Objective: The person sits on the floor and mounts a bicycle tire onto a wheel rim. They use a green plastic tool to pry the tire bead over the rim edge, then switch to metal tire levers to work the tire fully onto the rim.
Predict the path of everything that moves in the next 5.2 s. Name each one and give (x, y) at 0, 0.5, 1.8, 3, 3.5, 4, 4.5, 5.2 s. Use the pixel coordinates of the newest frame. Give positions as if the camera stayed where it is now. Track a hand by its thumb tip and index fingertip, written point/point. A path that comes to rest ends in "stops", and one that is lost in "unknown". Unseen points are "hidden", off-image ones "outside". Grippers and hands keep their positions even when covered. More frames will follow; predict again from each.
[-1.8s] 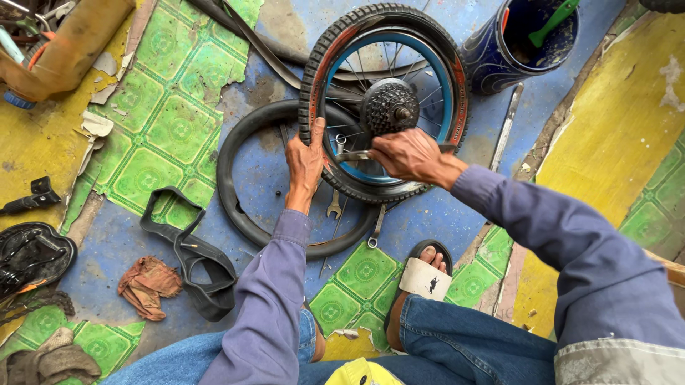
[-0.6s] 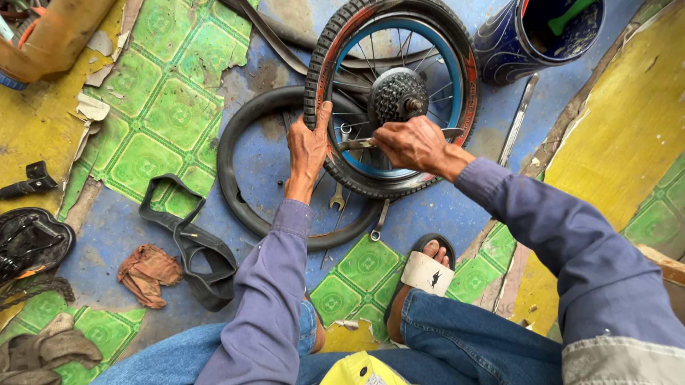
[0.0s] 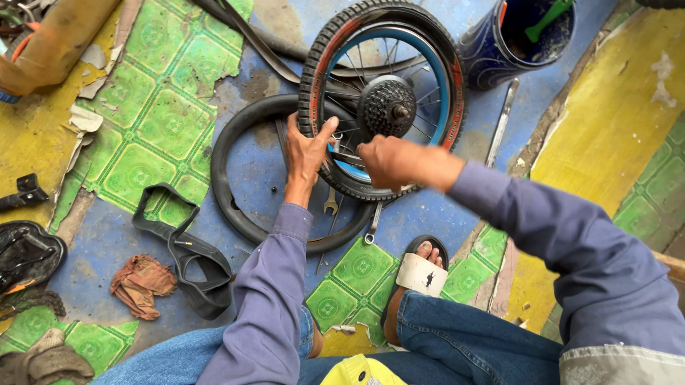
bicycle wheel with blue rim and tire: (381, 101) (383, 104) (378, 95) (362, 83) (354, 83) (345, 83) (351, 90) (347, 91)
metal tire lever: (369, 169) (367, 197) (379, 213) (424, 171) (384, 214) (394, 203) (405, 199) (394, 191)
left hand: (331, 123)/(312, 118) (330, 139)/(327, 139) (337, 132)/(323, 136) (346, 146)/(327, 140) (344, 152)/(327, 148) (318, 141)/(322, 146) (348, 157)/(343, 168) (352, 160)/(344, 161)
right hand: (377, 174)/(373, 163) (361, 197)/(356, 193) (376, 223)/(376, 194) (422, 177)/(408, 166) (375, 208)/(375, 213) (385, 200)/(382, 203) (397, 188)/(396, 194) (390, 181)/(387, 191)

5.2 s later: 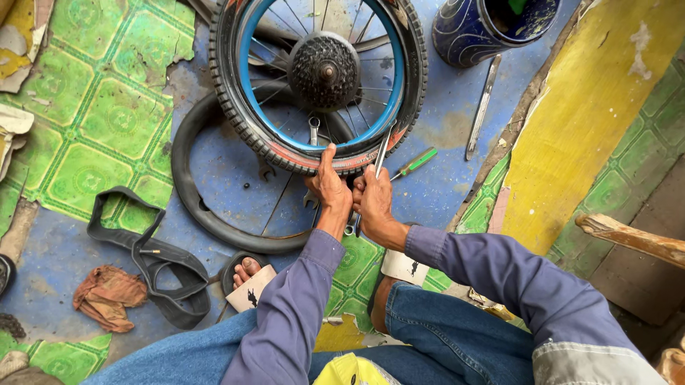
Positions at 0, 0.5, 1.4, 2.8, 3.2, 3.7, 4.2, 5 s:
bicycle wheel with blue rim and tire: (319, 70) (313, 63) (319, 65) (323, 68) (324, 63) (326, 73) (331, 72) (340, 89)
metal tire lever: (375, 178) (360, 189) (374, 125) (356, 115) (333, 110) (335, 142) (360, 164) (380, 172)
left hand: (329, 147)/(321, 147) (323, 142)/(318, 143) (293, 134)/(285, 133) (264, 116)/(263, 110) (265, 117)/(271, 119) (267, 122)/(268, 119) (261, 90)/(264, 95) (281, 64)/(258, 52)
right hand: (371, 167)/(368, 177) (359, 173)/(361, 175) (358, 130)/(373, 130) (341, 127)/(348, 124) (318, 120)/(324, 116) (336, 150)/(335, 150) (339, 161)/(339, 154) (380, 183)/(363, 163)

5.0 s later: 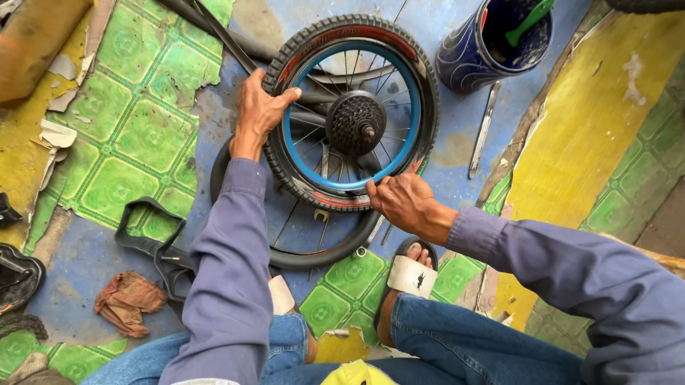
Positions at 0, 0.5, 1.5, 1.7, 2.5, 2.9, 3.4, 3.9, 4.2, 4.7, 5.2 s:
bicycle wheel with blue rim and tire: (351, 113) (354, 112) (352, 120) (352, 121) (362, 130) (355, 133) (354, 132) (351, 130) (347, 127) (340, 123) (334, 122)
metal tire lever: (387, 190) (388, 189) (384, 224) (384, 227) (370, 240) (358, 253) (355, 254) (352, 251) (357, 248) (362, 241) (362, 239)
left hand: (298, 91)/(278, 80) (297, 92)/(278, 78) (298, 101)/(284, 87) (298, 100)/(287, 86) (310, 102)/(298, 80) (300, 117)/(287, 99) (299, 115)/(287, 98) (296, 111)/(281, 96) (290, 108)/(275, 94) (282, 110)/(271, 102) (276, 110)/(257, 99)
right hand: (388, 201)/(372, 182) (386, 196)/(391, 191) (384, 225)/(391, 231) (383, 229)/(390, 237) (373, 243)/(382, 252) (356, 255)/(359, 266) (352, 264)/(354, 272) (350, 261)/(354, 267) (356, 256)/(362, 262) (361, 247)/(368, 252) (360, 246)/(367, 251)

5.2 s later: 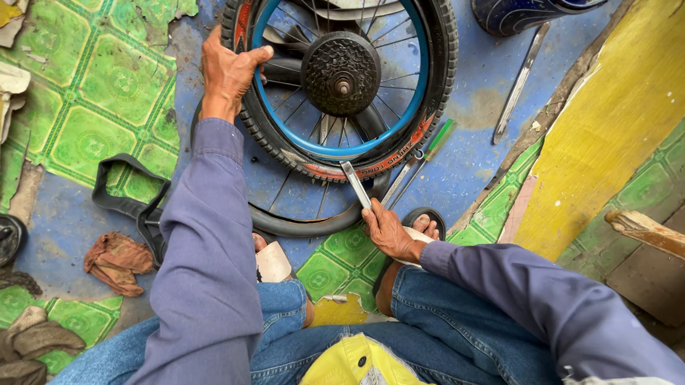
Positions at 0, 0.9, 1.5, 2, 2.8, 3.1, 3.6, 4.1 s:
metal tire lever: (366, 203) (353, 198) (369, 188) (369, 183) (422, 107) (412, 105) (411, 104) (399, 103)
left hand: (269, 50)/(246, 35) (306, 141)/(298, 135) (305, 144)/(297, 134) (300, 139)/(292, 129) (302, 133)/(254, 121) (362, 167)/(341, 142) (360, 175)/(347, 146) (361, 179)/(349, 151)
right hand: (363, 210)/(371, 215) (348, 197)/(356, 215) (366, 191)/(379, 207) (371, 193)/(392, 192) (399, 116)/(420, 114) (390, 121)/(411, 111) (390, 127)/(412, 118) (381, 124)/(406, 118)

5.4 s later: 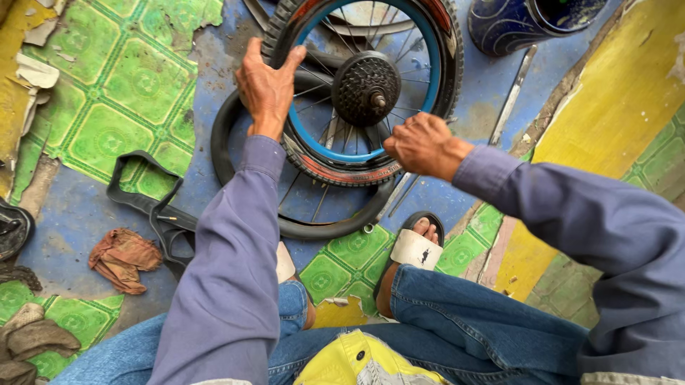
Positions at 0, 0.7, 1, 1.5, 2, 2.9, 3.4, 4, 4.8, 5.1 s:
bicycle wheel with blue rim and tire: (362, 80) (362, 82) (362, 81) (360, 82) (359, 80) (351, 71) (355, 67) (345, 65) stops
metal tire lever: (412, 140) (391, 153) (386, 188) (358, 207) (346, 208) (325, 207) (331, 206) (334, 201) (341, 187) (336, 205)
left hand: (302, 48)/(275, 45) (304, 53)/(280, 55) (297, 60)/(277, 68) (296, 62)/(279, 67) (302, 54)/(290, 53) (298, 34)/(264, 27) (299, 116)/(302, 120) (291, 109)/(292, 113) (290, 102)/(288, 106) (284, 97)/(284, 101)
right hand: (401, 148)/(409, 153) (378, 160)/(383, 158) (379, 210)/(378, 172) (356, 209)/(356, 213) (345, 210)/(347, 214) (320, 200)/(319, 216) (326, 197)/(328, 213) (330, 197)/(335, 214) (342, 183)/(352, 203) (335, 219)/(347, 211)

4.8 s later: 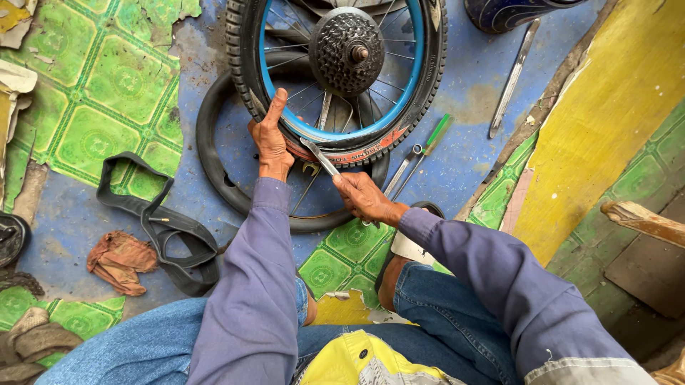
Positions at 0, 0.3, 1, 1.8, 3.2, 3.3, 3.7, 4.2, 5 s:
bicycle wheel with blue rim and tire: (337, 51) (336, 52) (345, 56) (345, 54) (348, 59) (348, 60) (348, 60) (347, 59) (352, 62)
metal tire lever: (337, 179) (332, 198) (399, 119) (403, 107) (393, 103) (393, 104) (390, 101) (388, 124) (391, 130)
left hand: (279, 93)/(278, 97) (272, 88)/(273, 92) (308, 118)/(291, 108) (354, 173)/(335, 143) (351, 176)/(335, 145) (351, 176)/(334, 145) (350, 177)/(334, 146) (350, 176)/(335, 145) (284, 97)/(257, 91)
right hand: (338, 175)/(349, 194) (331, 212)/(344, 204) (382, 125)/(397, 121) (383, 123)/(397, 116) (372, 124)/(389, 116) (372, 126)/(389, 116) (369, 128)/(388, 117) (369, 139)/(372, 141) (372, 142)/(375, 142)

